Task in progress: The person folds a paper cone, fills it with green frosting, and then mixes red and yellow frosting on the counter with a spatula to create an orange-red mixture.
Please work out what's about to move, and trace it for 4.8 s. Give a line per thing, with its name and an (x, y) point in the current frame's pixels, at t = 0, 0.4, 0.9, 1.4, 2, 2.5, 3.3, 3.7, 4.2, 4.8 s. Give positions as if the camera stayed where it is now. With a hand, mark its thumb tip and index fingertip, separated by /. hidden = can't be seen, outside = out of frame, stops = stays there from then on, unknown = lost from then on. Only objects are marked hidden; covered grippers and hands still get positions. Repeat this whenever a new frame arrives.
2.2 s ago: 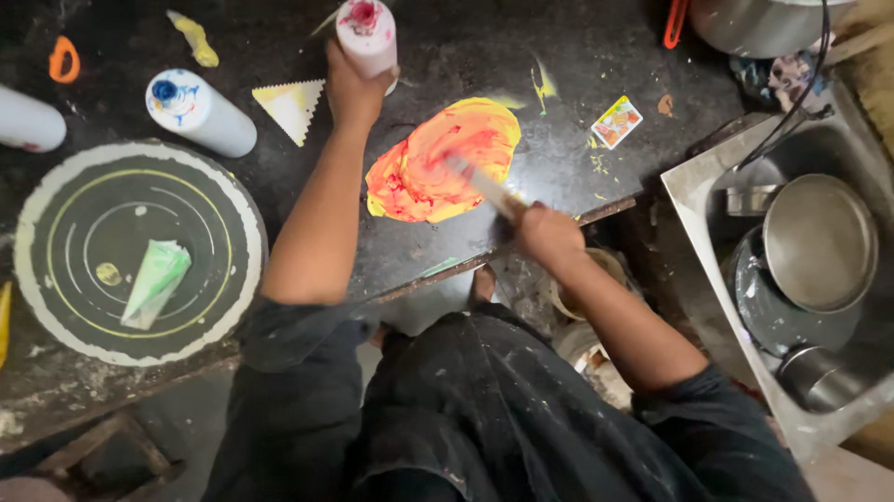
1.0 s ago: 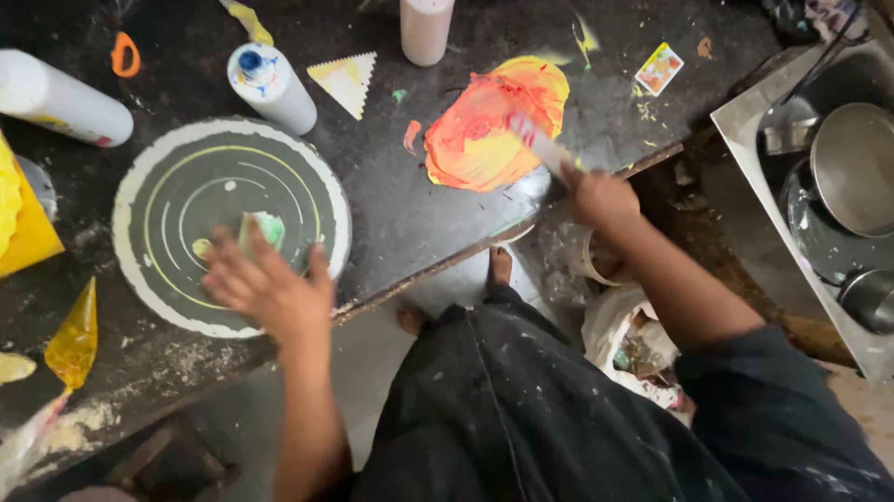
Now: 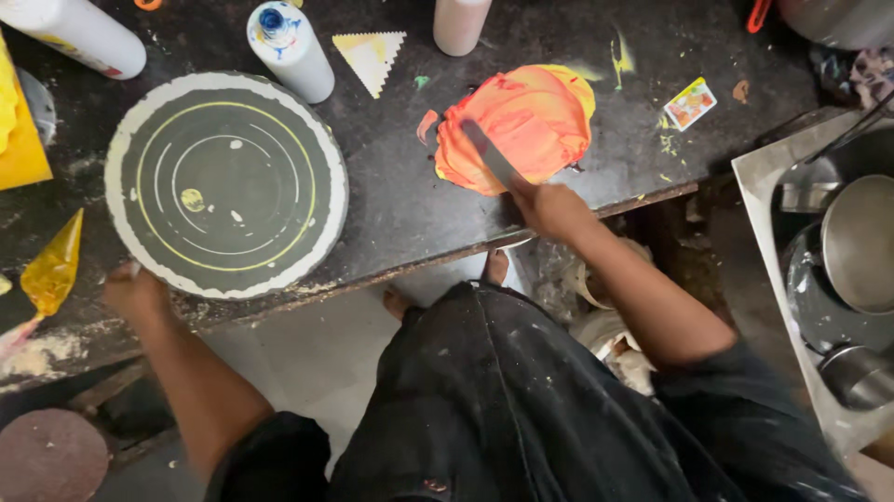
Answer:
metal spatula: (499, 165) (465, 168) (596, 100) (525, 151) (666, 153) (463, 222) (589, 115) (459, 207) (567, 153) (575, 140)
orange-red frosting blob: (515, 128) (509, 121) (503, 109) (534, 124) (538, 132) (516, 109) (514, 110) (428, 189) (535, 140) (534, 128)
left hand: (147, 248)/(134, 254) (226, 198)/(203, 191) (345, 184)/(315, 161) (356, 171)/(333, 156) (360, 160)/(334, 148) (357, 170)/(330, 153) (362, 178)/(341, 160) (361, 186)/(339, 171) (354, 182)/(336, 169) (354, 166)/(337, 158)
right hand: (519, 197)/(516, 181) (498, 197)/(503, 193) (593, 148)/(594, 141) (552, 173)/(549, 162) (671, 200)/(685, 155) (482, 238)/(466, 208) (591, 164)/(592, 160) (482, 210)/(489, 191) (593, 189)/(574, 160) (590, 165)/(600, 180)

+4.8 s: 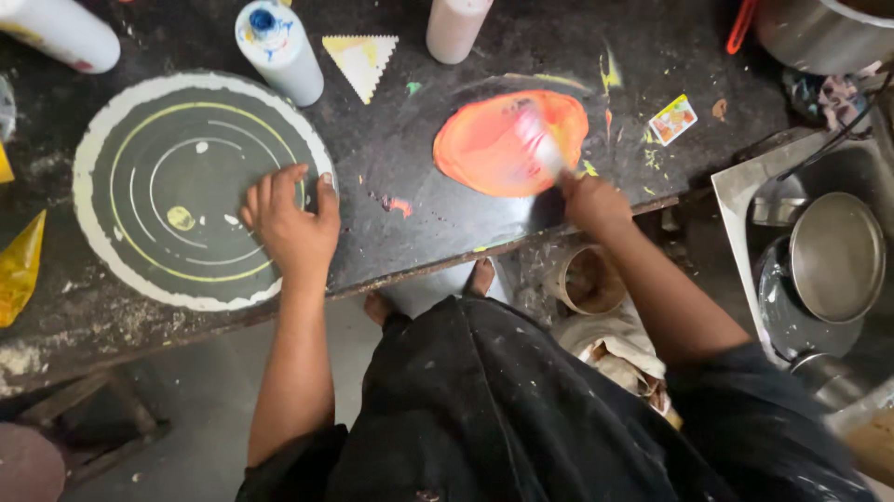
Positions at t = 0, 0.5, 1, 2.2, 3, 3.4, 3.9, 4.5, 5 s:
metal spatula: (549, 155) (540, 164) (502, 175) (554, 161) (520, 142) (608, 139) (407, 229) (558, 152) (486, 189)
orange-red frosting blob: (508, 142) (502, 140) (497, 134) (496, 136) (492, 112) (486, 121) (376, 222) (516, 157) (511, 150)
right hand: (564, 180)/(573, 194) (552, 183)/(547, 184) (532, 220)/(535, 215) (619, 203)/(596, 173) (551, 180)/(535, 146) (600, 192)/(601, 181) (441, 243)/(435, 227) (591, 196)/(579, 167) (526, 223)/(527, 216)

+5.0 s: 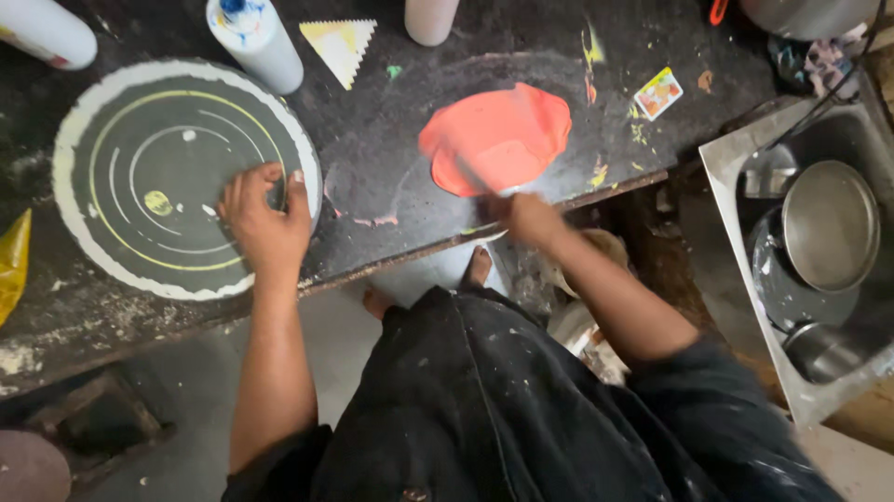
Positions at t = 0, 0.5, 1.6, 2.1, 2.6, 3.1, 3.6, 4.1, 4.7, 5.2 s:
metal spatula: (475, 179) (567, 153) (541, 125) (579, 172) (501, 156) (573, 124) (452, 221) (592, 147) (498, 170) (565, 149)
orange-red frosting blob: (497, 138) (482, 153) (501, 140) (493, 144) (484, 117) (485, 117) (413, 206) (507, 141) (472, 134) (496, 126)
left hand: (296, 180)/(282, 171) (293, 182)/(276, 178) (280, 177)/(278, 165) (295, 173)/(287, 164) (290, 166)/(285, 160) (293, 161)/(287, 154) (285, 153)/(282, 150) (293, 148)/(289, 146) stops
right hand: (516, 211)/(517, 205) (569, 189)/(569, 179) (555, 169)/(564, 164) (577, 219)/(586, 181) (537, 185)/(515, 156) (569, 160)/(576, 165) (495, 236)/(476, 216) (612, 187)/(610, 189) (527, 215)/(511, 185) (563, 186)/(566, 188)

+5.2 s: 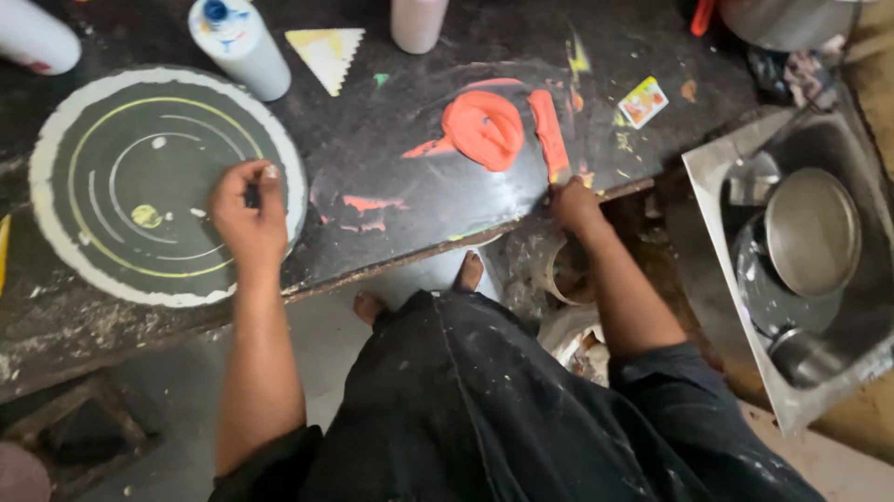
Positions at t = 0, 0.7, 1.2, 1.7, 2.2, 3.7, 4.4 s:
metal spatula: (553, 151) (455, 244) (539, 122) (469, 196) (527, 132) (499, 131) (408, 176)
orange-red frosting blob: (483, 128) (414, 227) (486, 138) (480, 136) (466, 142) (445, 114) (381, 156)
right hand: (552, 189)/(555, 190) (491, 262)/(473, 251) (551, 163)/(552, 161) (516, 224)/(500, 208) (534, 162)/(538, 159) (527, 154)/(534, 150) (433, 199)/(445, 188)

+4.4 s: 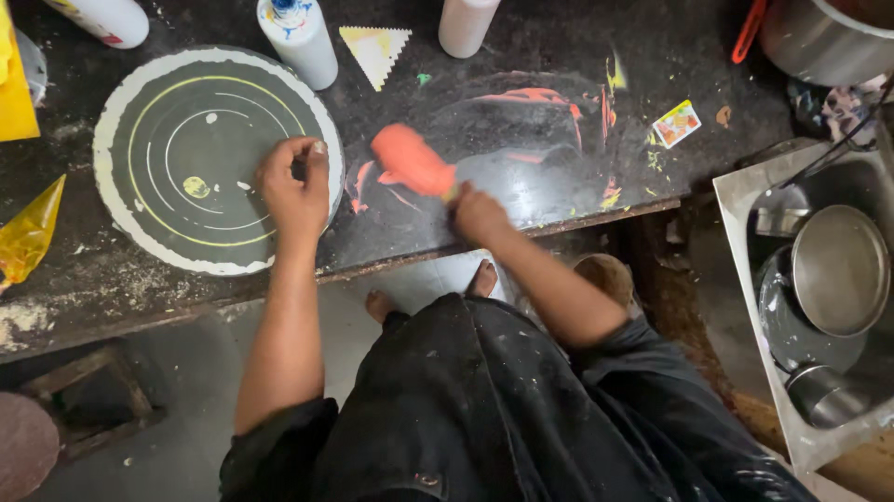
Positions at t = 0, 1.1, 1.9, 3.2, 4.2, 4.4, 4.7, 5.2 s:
metal spatula: (436, 180) (482, 197) (486, 165) (457, 223) (536, 173) (462, 188) (470, 184) (554, 166)
orange-red frosting blob: (412, 159) (475, 142) (469, 137) (436, 198) (494, 160) (493, 148) (498, 148) (521, 133)
left hand: (319, 150)/(315, 148) (318, 143)/(315, 140) (322, 152)/(318, 149) (331, 163)/(327, 162) (333, 167)/(328, 164) (330, 163)/(327, 157) (358, 160)/(352, 149) (497, 51)/outside
right hand: (458, 205)/(469, 196) (510, 224)/(507, 222) (500, 191)/(510, 190) (479, 256)/(480, 248) (556, 217)/(562, 207) (495, 228)/(493, 217) (497, 222)/(484, 207) (577, 208)/(573, 187)

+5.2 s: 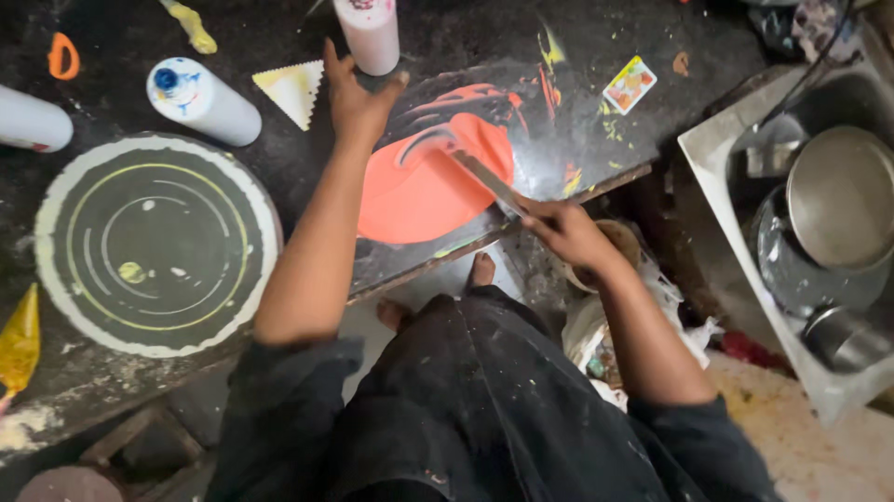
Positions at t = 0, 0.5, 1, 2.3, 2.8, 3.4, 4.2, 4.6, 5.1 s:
metal spatula: (493, 184) (571, 127) (542, 113) (541, 147) (449, 190) (517, 164) (437, 182) (416, 179) (450, 186)
red food coloring bottle: (369, 32) (369, 60) (334, 180) (359, 145) (364, 25) (363, 59) stops
orange-red frosting blob: (430, 180) (452, 153) (452, 153) (452, 153) (436, 162) (426, 165) (434, 199) (428, 192) (422, 182)
left hand: (404, 77)/(323, 36) (389, 87)/(346, 34) (357, 195)/(344, 157) (385, 167)/(369, 124) (393, 59)/(327, 2) (360, 170)/(317, 116) (307, 223)/(270, 208) (295, 214)/(262, 201) (294, 211)/(264, 198)
right hand: (526, 223)/(519, 201) (600, 178)/(594, 156) (574, 152)/(563, 129) (573, 176)/(565, 153) (485, 221)/(473, 199) (530, 208)/(535, 187) (468, 212)/(461, 191) (445, 211)/(440, 201) (480, 227)/(477, 206)

